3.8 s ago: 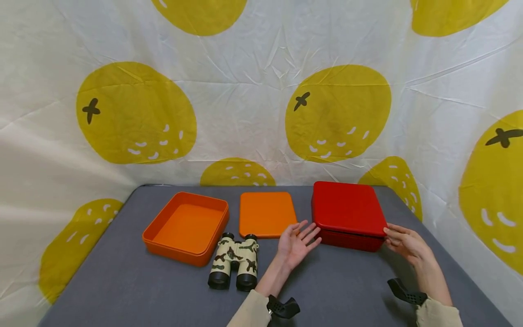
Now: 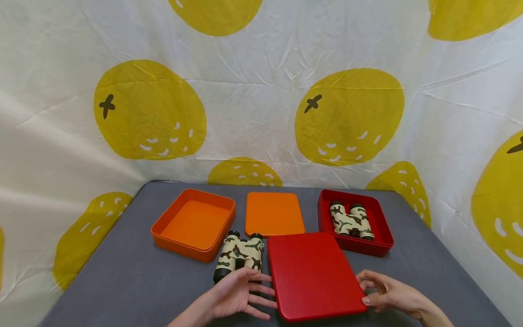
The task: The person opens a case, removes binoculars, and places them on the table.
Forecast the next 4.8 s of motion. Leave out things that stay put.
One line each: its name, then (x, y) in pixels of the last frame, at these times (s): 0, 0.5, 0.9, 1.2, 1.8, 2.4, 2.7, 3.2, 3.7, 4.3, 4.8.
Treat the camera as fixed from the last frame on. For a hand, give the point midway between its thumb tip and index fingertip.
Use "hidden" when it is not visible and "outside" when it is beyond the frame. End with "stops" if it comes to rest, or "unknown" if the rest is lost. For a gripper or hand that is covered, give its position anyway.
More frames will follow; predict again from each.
left hand: (272, 279) (272, 287) (272, 283) (271, 282) (271, 281) (275, 271) (288, 261) (327, 264) (336, 255) (335, 249) (337, 247)
right hand: (365, 291) (361, 294) (356, 296) (354, 294) (355, 291) (361, 282) (369, 272) (385, 247) (376, 229) (368, 224) (361, 222)

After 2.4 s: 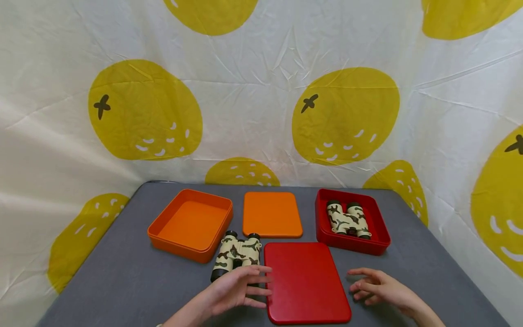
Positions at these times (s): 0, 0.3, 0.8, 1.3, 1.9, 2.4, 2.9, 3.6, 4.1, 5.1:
camouflage binoculars: (347, 220) (347, 220) (347, 220) (347, 220) (347, 220) (347, 220) (345, 219) (345, 218) (348, 217) (361, 212)
left hand: (272, 271) (285, 262) (324, 263) (333, 254) (332, 248) (334, 246) (333, 243) unknown
right hand: (358, 281) (366, 271) (382, 246) (373, 228) (366, 223) (358, 221) (353, 223) (352, 223) (353, 222) (366, 213)

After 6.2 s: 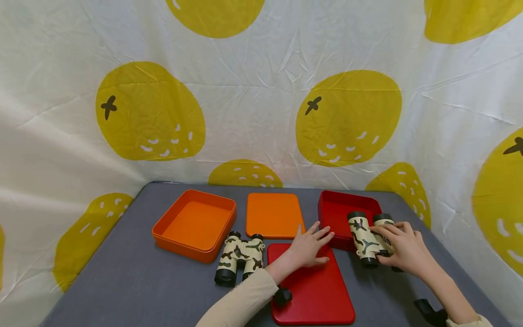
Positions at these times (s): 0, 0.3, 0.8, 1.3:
camouflage binoculars: (374, 239) (375, 249) (375, 264) (375, 274)
right hand: (380, 244) (382, 254) (383, 270) (382, 281)

